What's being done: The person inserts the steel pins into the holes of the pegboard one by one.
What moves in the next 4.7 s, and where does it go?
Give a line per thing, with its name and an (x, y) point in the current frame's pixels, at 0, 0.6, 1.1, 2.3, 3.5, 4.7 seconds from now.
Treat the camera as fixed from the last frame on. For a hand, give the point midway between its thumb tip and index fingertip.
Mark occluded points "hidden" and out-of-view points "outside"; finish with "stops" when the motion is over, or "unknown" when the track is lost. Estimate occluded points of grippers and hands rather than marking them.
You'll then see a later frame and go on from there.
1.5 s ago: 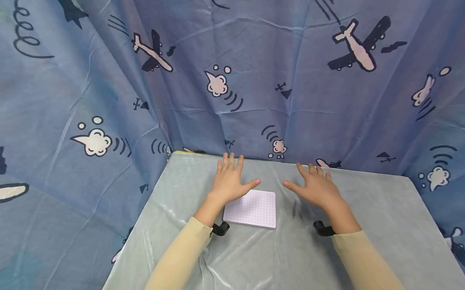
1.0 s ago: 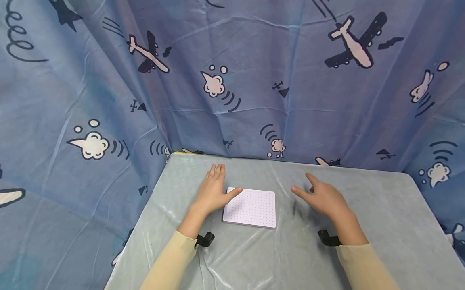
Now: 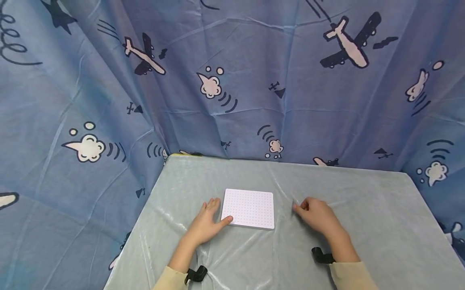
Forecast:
thin steel pin: hidden hidden hidden (293, 209) (253, 204) (247, 207)
left hand: (233, 207) (237, 217) (236, 215) (236, 213) stops
right hand: (305, 209) (304, 211) (304, 212) (305, 208) (260, 200) (254, 204)

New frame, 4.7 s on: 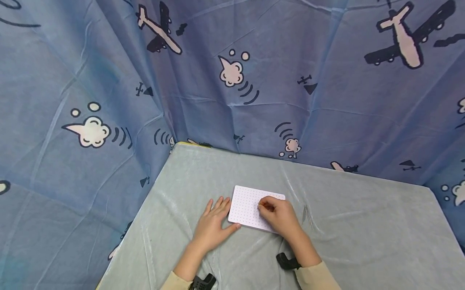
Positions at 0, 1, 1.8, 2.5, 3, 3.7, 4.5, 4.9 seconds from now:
thin steel pin: hidden hidden hidden hidden hidden (309, 212) (275, 208) (264, 209)
right hand: (267, 207) (281, 206) (317, 213) (317, 218) (318, 217) (318, 213) (286, 207) (275, 208)

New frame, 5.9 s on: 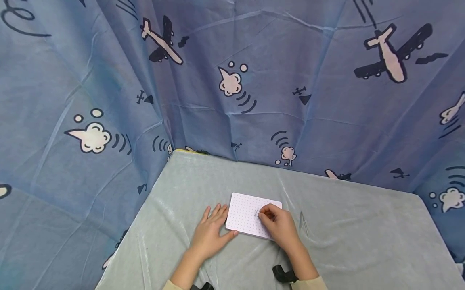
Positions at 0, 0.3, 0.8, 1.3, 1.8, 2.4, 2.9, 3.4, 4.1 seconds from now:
right hand: (267, 214) (268, 215) (274, 216) (296, 216) (312, 219) (314, 224) (315, 225) stops

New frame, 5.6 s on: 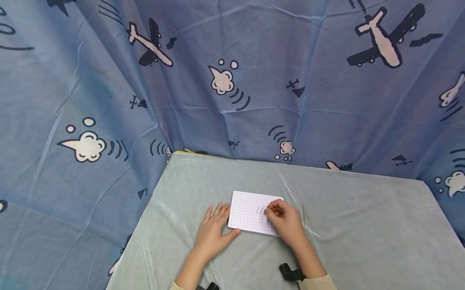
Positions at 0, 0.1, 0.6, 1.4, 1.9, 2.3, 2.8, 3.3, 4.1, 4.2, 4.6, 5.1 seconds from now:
right hand: (274, 210) (274, 210) (273, 212) (275, 213) (294, 207) (309, 206) (315, 210) (314, 214) (316, 217) (316, 215) (317, 212) (311, 209)

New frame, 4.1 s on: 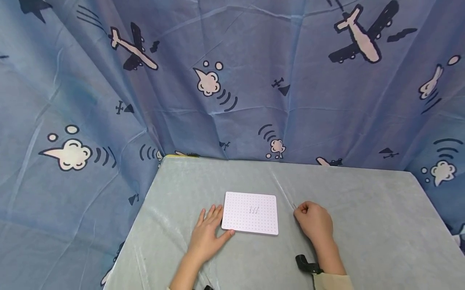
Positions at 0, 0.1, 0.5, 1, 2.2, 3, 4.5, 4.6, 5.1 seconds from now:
thin steel pin: (294, 213) (295, 212) (296, 212) (293, 209) (262, 211) stops
right hand: (308, 213) (308, 212) (308, 208) (303, 206) (270, 210) (268, 211) (295, 203) (297, 204) (301, 209)

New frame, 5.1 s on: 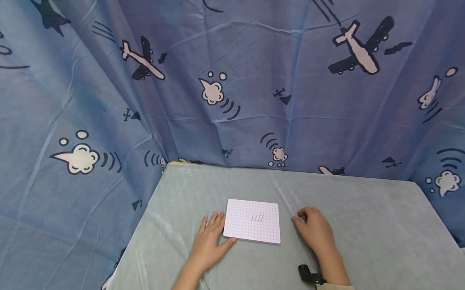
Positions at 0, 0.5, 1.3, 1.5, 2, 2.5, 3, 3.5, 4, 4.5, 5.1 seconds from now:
thin steel pin: hidden hidden (296, 219) (297, 218) (295, 216) (276, 218) (267, 219) stops
right hand: (303, 217) (309, 217) (309, 221) (309, 218) (306, 213) (286, 215) (275, 218) stops

